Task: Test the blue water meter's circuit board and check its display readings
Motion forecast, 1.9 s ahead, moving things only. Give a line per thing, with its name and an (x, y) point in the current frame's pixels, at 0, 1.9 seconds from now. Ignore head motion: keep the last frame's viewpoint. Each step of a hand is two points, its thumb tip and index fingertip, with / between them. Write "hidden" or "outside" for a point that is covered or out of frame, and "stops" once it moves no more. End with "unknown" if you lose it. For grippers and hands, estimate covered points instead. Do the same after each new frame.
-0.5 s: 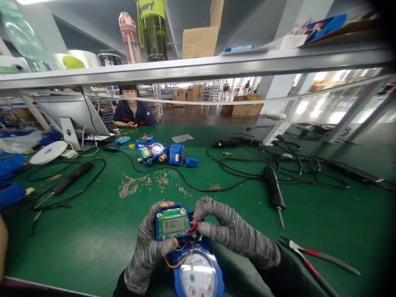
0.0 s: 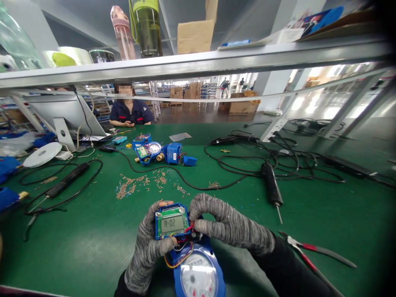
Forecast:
right hand: (196, 224)/(195, 225) (192, 240)/(190, 224)

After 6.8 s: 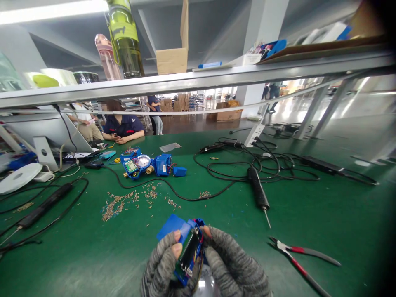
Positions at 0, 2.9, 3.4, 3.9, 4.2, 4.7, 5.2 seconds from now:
blue water meter display module with circuit board: (184, 246) (188, 283) (184, 274) (195, 267) (192, 237) (189, 236) (189, 241)
left hand: (187, 260)/(179, 248) (189, 270)/(197, 254) (185, 247)/(191, 251) (183, 289)/(192, 238) (188, 279)/(192, 232) (178, 233)/(176, 229) (175, 241)/(177, 233)

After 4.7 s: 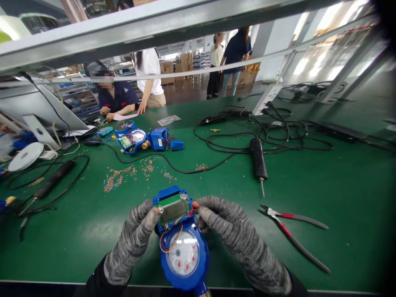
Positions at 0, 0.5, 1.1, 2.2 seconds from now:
left hand: (160, 207)/(162, 201) (157, 214)/(163, 206) (163, 220)/(167, 207) (165, 221)/(167, 210)
right hand: (197, 209)/(192, 211) (192, 214)/(189, 211) (192, 215)/(188, 213) (196, 212)/(191, 202)

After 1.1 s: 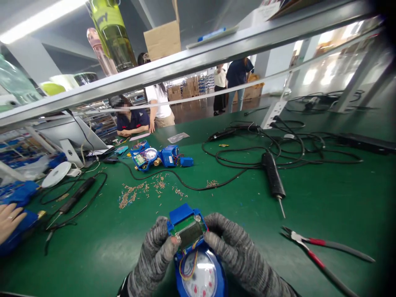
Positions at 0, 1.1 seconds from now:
right hand: (204, 233)/(200, 231) (207, 230)/(202, 220)

